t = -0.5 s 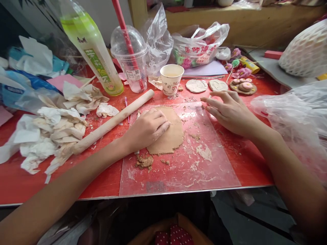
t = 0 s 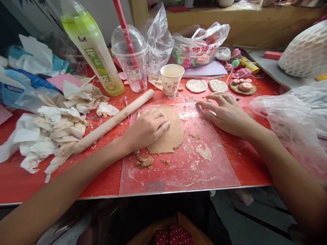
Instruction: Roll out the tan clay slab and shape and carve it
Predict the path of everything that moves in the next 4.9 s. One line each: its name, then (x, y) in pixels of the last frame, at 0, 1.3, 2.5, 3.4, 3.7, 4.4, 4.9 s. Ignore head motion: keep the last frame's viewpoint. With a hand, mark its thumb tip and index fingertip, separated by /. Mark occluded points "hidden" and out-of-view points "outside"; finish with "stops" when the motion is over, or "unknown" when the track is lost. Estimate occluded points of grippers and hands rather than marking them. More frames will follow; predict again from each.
thin metal carving tool: (200, 105) (198, 105) (154, 105) (153, 106) (151, 105) (138, 86) (137, 82)
left hand: (170, 125)/(167, 128) (170, 125)/(167, 128) (152, 120)/(146, 122) (150, 115)/(146, 115) (149, 108)/(148, 104) (145, 100)/(146, 99) (148, 97)/(144, 101)
right hand: (203, 113)/(198, 104) (208, 107)/(201, 90) (160, 109)/(155, 106) (166, 114)/(158, 111) (168, 111)/(160, 110) (161, 122)/(156, 119) (145, 158)/(154, 153)

